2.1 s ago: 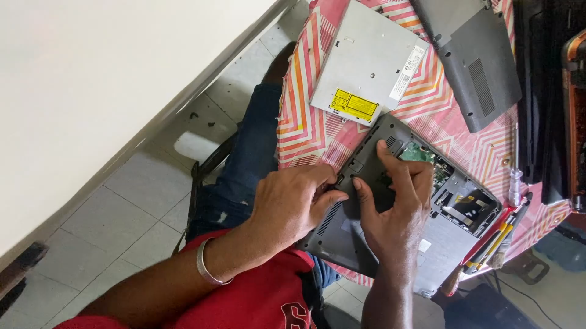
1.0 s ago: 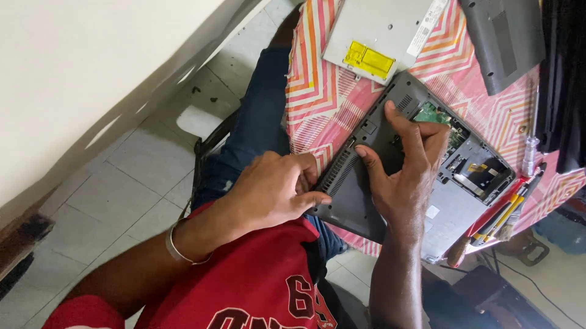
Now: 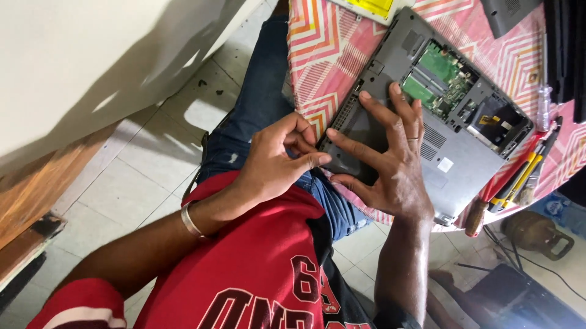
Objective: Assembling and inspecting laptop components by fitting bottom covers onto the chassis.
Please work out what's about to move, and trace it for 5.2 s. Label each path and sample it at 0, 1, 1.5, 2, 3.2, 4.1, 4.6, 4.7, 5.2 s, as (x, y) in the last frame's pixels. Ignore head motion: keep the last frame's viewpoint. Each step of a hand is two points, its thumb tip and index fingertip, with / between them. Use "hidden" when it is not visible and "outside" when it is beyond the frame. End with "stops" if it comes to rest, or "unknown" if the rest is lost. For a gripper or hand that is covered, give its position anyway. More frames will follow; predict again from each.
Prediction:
gray laptop with exposed circuit board: (425, 119) (428, 111) (427, 113) (425, 116) (422, 119) (425, 121) (423, 125) (424, 129) (414, 143)
left hand: (327, 165)/(310, 146) (318, 169)/(309, 139) (316, 166)/(306, 142) (317, 162)/(321, 145) (315, 161)/(301, 151) (315, 155)/(322, 132) (323, 171)/(321, 159) (320, 174)/(319, 162) (326, 167)/(326, 153)
right hand: (324, 184)/(332, 136) (331, 177)/(330, 150) (339, 180)/(333, 156) (342, 178)/(335, 158) (347, 181)/(344, 165) (335, 180)/(340, 147) (410, 133)/(428, 119) (406, 135)/(428, 125) (392, 140)/(404, 124)

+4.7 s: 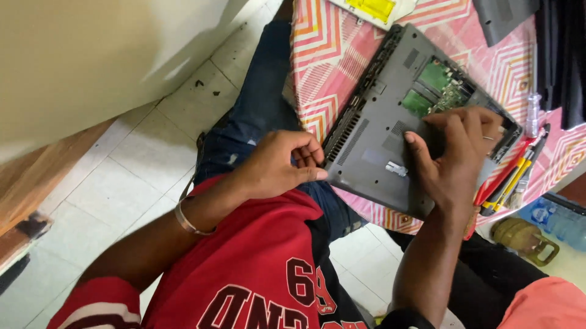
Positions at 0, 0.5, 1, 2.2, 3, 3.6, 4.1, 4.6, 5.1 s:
gray laptop with exposed circuit board: (421, 126) (413, 141) (416, 156) (413, 152) (415, 157) (428, 143) (431, 147) (433, 148) (438, 145)
left hand: (321, 178)/(319, 166) (327, 170)/(326, 157) (333, 170)/(331, 136) (359, 120)/(349, 116) (420, 89)/(433, 87) (421, 86)/(438, 78) (420, 92)/(430, 89) (418, 95)/(433, 86) (417, 97)/(430, 88)
right hand: (404, 133)/(426, 122) (391, 139)/(402, 123) (446, 168)/(471, 161) (423, 212)/(449, 207) (460, 153)/(462, 155) (435, 104)/(442, 97) (423, 109)/(435, 99) (422, 108)/(426, 96) (432, 100)/(436, 94)

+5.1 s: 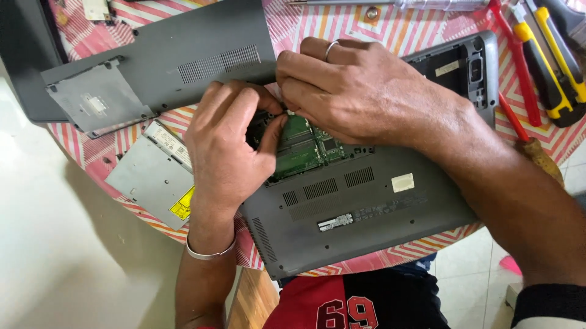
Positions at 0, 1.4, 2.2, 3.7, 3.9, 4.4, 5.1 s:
gray laptop with exposed circuit board: (363, 167) (361, 173) (358, 175) (351, 167) (353, 167) (361, 178) (355, 174)
left hand: (280, 120)/(270, 114) (283, 123)/(285, 117) (282, 124)/(288, 116) (244, 226)/(228, 207) (248, 229)/(227, 211) (262, 230)/(243, 216) (256, 240)/(243, 225)
right hand: (299, 101)/(296, 86) (301, 110)/(303, 103) (311, 107)/(311, 103) (464, 147)/(495, 121) (465, 142)/(499, 122) (476, 144)/(511, 143) (468, 129)/(493, 115)

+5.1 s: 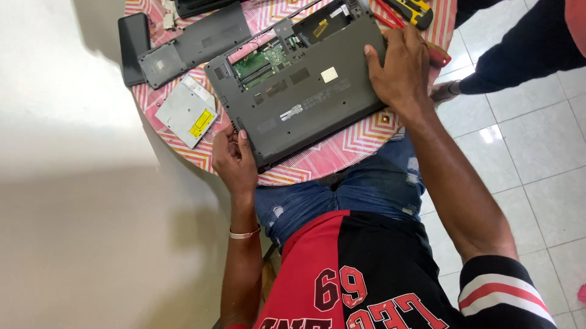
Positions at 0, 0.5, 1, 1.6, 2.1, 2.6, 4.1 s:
gray laptop with exposed circuit board: (300, 84) (300, 67) (303, 70) (305, 80) (310, 81) (304, 84) (306, 73)
left hand: (242, 132)/(236, 129) (233, 126)/(227, 119) (234, 128)/(228, 126) (232, 139)/(228, 134) (241, 139)/(233, 132) (249, 136)/(240, 129) (265, 165)/(249, 139)
right hand: (372, 48)/(384, 35) (387, 86)/(387, 37) (393, 99)/(377, 58) (394, 98)/(381, 68) (395, 103)/(386, 85) (391, 98)/(388, 59) (396, 96)/(410, 83)

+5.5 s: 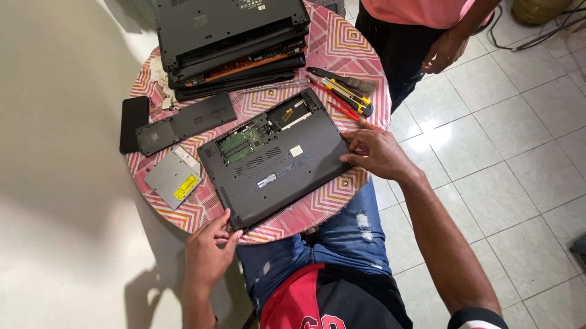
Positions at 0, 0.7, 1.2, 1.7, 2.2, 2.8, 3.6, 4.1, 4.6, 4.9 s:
gray laptop with exposed circuit board: (275, 157) (279, 155) (279, 163) (278, 162) (269, 162) (268, 182) (267, 178) (278, 166) (279, 159) (279, 159)
left hand: (238, 237)/(226, 213) (271, 195)/(254, 148) (246, 149)/(219, 95) (215, 211)/(200, 192) (242, 216)/(239, 200) (245, 239)/(222, 232) unknown
right hand: (342, 161)/(356, 158) (348, 159)/(356, 149) (349, 162)/(355, 152) (344, 161)/(348, 145) (340, 160)/(342, 139) (336, 174)/(336, 149) (333, 187)/(335, 162) (346, 170)/(353, 151) (348, 155)/(354, 143) (333, 52)/(334, 47)

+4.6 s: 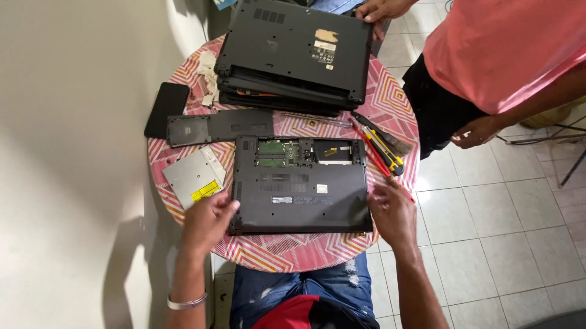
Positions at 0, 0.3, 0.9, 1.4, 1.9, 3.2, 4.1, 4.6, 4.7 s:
gray laptop with exposed circuit board: (299, 186) (299, 186) (299, 186) (299, 186) (299, 186) (301, 172) (296, 176) (278, 162) (272, 141)
black laptop with torn sticker: (297, 48) (297, 48) (301, 54) (300, 65) (310, 210) (302, 255) stops
left hand: (239, 206)/(228, 199) (213, 83)/(207, 78) (234, 58)/(231, 76) (224, 91)/(224, 80) (229, 269)/(231, 248) (261, 173)/(232, 186) (250, 177)/(249, 158) (223, 169)/(225, 151) (213, 149)/(214, 134)
right hand: (367, 200)/(373, 191) (387, 110)/(385, 105) (360, 92)/(362, 88) (372, 125)/(373, 108) (375, 237)/(377, 208) (358, 273)/(363, 235) (360, 272)/(368, 221) (367, 274)/(366, 234) (367, 274)/(367, 235)

